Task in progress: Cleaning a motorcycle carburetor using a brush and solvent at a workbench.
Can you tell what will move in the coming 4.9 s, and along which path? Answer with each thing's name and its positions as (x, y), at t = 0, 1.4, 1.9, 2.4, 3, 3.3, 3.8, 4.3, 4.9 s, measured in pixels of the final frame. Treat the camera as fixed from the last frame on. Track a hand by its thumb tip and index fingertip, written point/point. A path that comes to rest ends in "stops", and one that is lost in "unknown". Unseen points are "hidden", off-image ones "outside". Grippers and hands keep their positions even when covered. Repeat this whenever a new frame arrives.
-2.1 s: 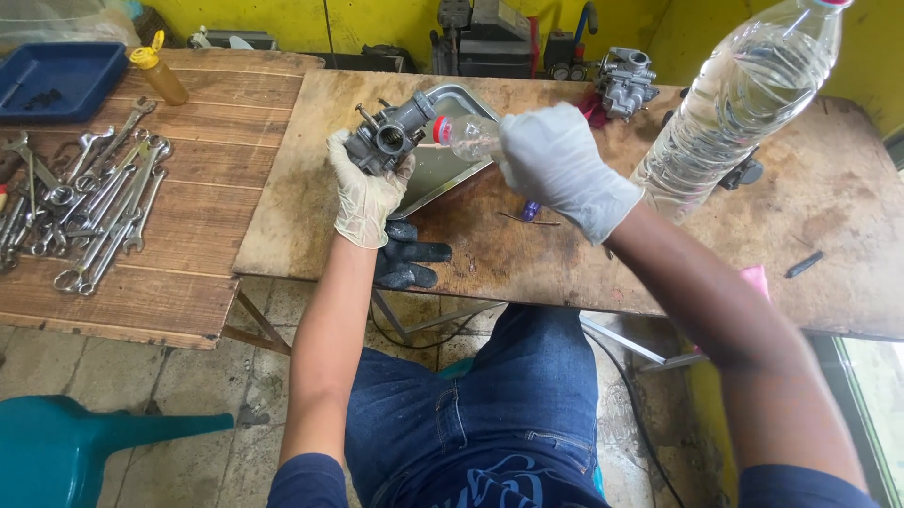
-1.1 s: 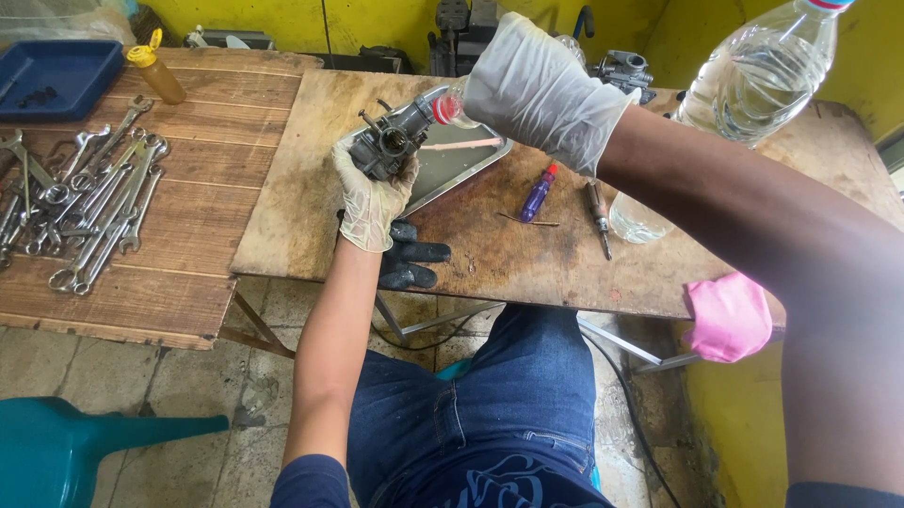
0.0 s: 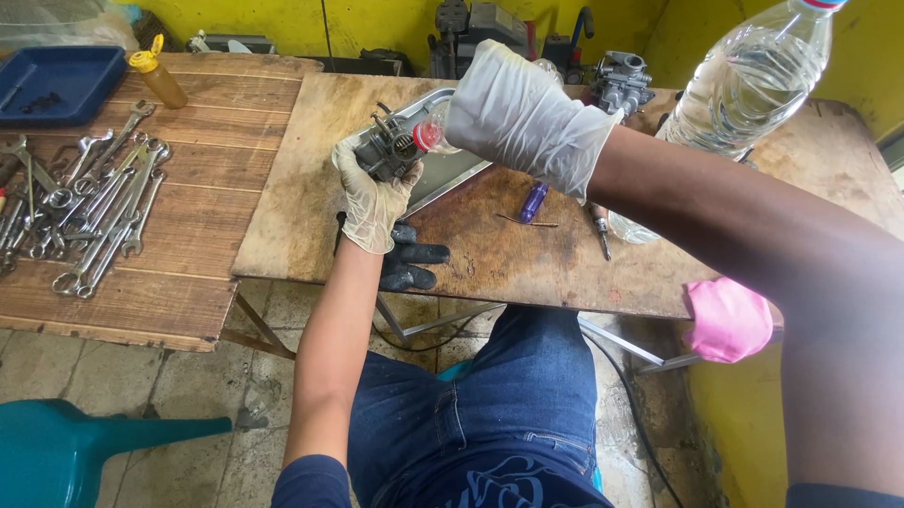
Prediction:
dark grey metal carburetor: (391, 147) (391, 140) (387, 140) (389, 143) (390, 145) (392, 146) (399, 154) (397, 132) (392, 108)
small clear bottle with red cap: (476, 114) (461, 228) (461, 226) (528, 128) stops
left hand: (357, 135)/(389, 131) (344, 127)/(362, 136) (340, 126)/(359, 134) (346, 131)/(360, 135) (341, 130)/(362, 138) (345, 132)/(364, 137) (368, 141)/(367, 169) (318, 126)/(335, 95) (322, 141)/(332, 128)
right hand: (500, 80)/(495, 125) (463, 239)/(464, 201) (469, 237)/(475, 223) (523, 134)/(549, 124) (538, 146)/(588, 102) (496, 167)/(520, 117) (422, 194)/(399, 84) (411, 176)/(408, 108) (407, 159)/(415, 83)

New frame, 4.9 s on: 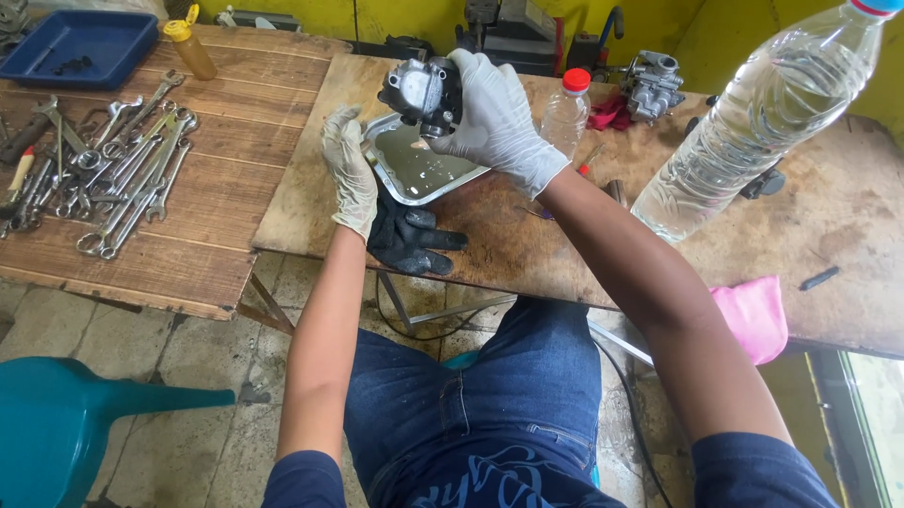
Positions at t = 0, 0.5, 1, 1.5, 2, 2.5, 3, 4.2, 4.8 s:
dark grey metal carburetor: (422, 93) (434, 80) (510, 55) (587, 29) (568, 63) (559, 86) (566, 84) (551, 84) (551, 84)
left hand: (350, 123)/(360, 111) (361, 137)/(366, 126) (373, 139)/(378, 131) (374, 144)/(378, 134) (371, 147)/(377, 135) (378, 142)/(380, 133) (373, 143)/(378, 133) (359, 139)/(369, 129) (358, 143)/(367, 133)
right hand: (433, 146)/(448, 70) (432, 128)/(458, 53) unknown

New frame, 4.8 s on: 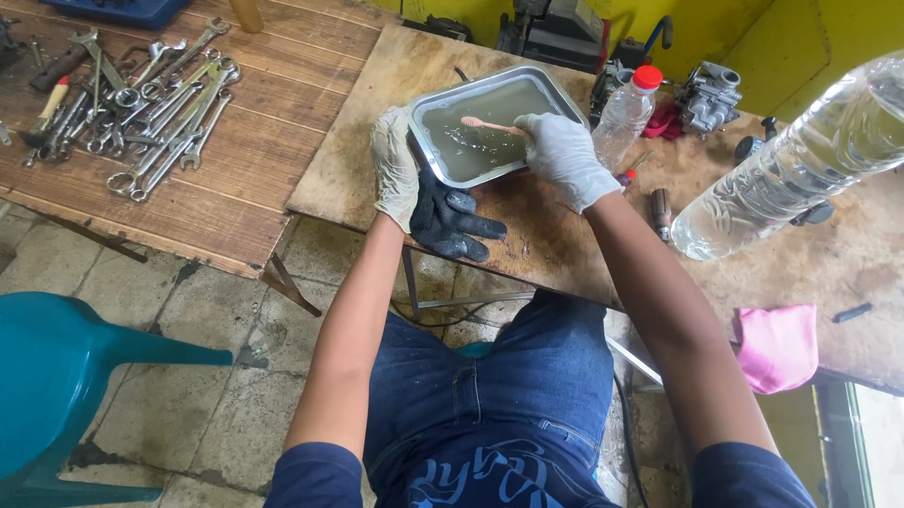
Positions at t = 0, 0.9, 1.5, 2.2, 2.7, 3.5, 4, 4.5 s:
pink toothbrush: (516, 131) (531, 152) (529, 156) (528, 147) (523, 165) (528, 151) (539, 143) (535, 152)
left hand: (400, 121)/(409, 112) (397, 119)/(410, 110) (400, 115)/(410, 109) (398, 119)/(408, 111) (439, 127)/(428, 116) (448, 133)/(437, 121) stops
right hand: (527, 136)/(514, 127) (543, 170)/(539, 156) (538, 180)/(536, 158) (541, 173)/(534, 146) (540, 181)/(525, 160) (544, 177)/(534, 152) (552, 172)/(542, 140) (545, 183)/(537, 150)

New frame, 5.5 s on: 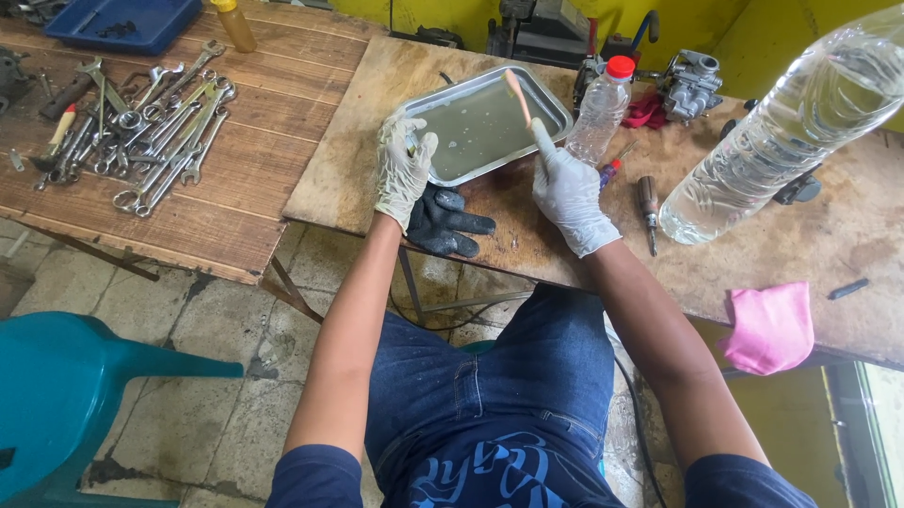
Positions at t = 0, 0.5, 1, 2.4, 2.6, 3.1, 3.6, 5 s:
pink toothbrush: (528, 120) (522, 145) (521, 140) (522, 149) (521, 147) (522, 146) (521, 147) (513, 157)
right hand: (544, 159)/(534, 118) (534, 172)/(522, 147) (536, 171)/(527, 129) (533, 175)/(546, 176) (534, 181)/(546, 180) (531, 181)/(545, 182) (531, 182)/(543, 181) (526, 184)/(535, 178)

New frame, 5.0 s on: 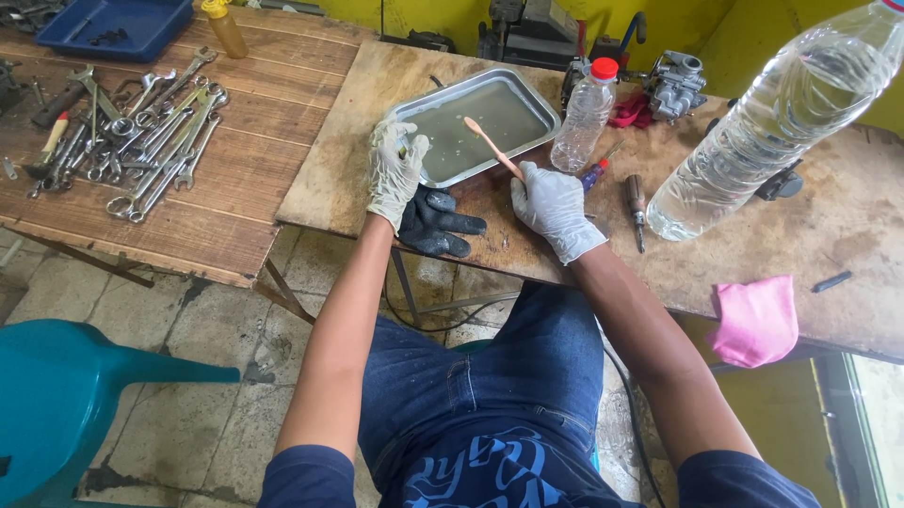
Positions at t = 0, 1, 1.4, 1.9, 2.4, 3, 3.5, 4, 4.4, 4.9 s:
pink toothbrush: (503, 158) (512, 139) (511, 154) (510, 156) (515, 145) (509, 163) stops
right hand: (517, 184)/(525, 178) (525, 168)/(533, 175) (520, 180)/(533, 182) (520, 180)/(532, 180) (531, 164)/(532, 163) (517, 187)/(535, 182) (512, 178)/(529, 161) (513, 186)/(531, 171) (513, 183)/(531, 168) (514, 182)/(527, 159)

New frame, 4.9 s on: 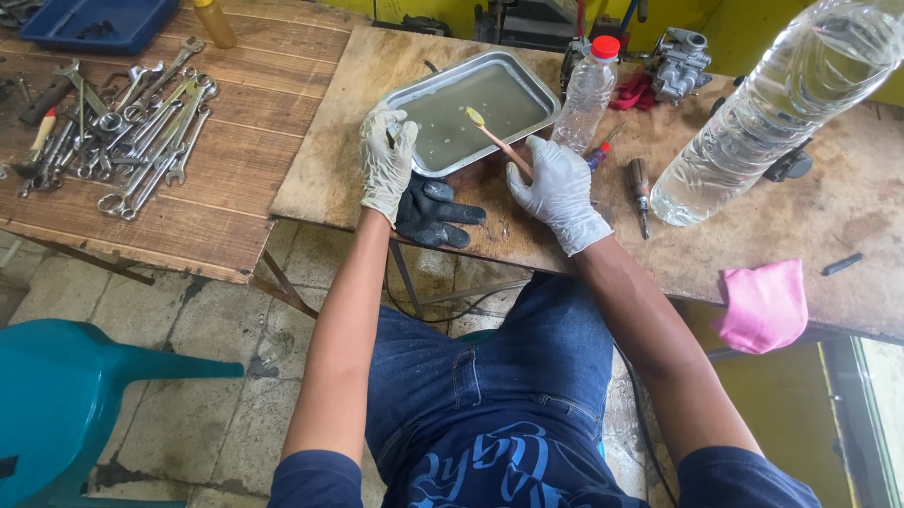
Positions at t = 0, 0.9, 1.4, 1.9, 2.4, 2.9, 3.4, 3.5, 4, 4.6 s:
right hand: (512, 168)/(526, 144) (518, 174)/(527, 150) (519, 169)/(527, 148) (773, 206)/(779, 185) (775, 130)/(812, 125) (760, 141)/(766, 145) (761, 142)/(769, 145) (759, 142)/(769, 142) (760, 143)/(771, 143) (834, 132)/(836, 141)

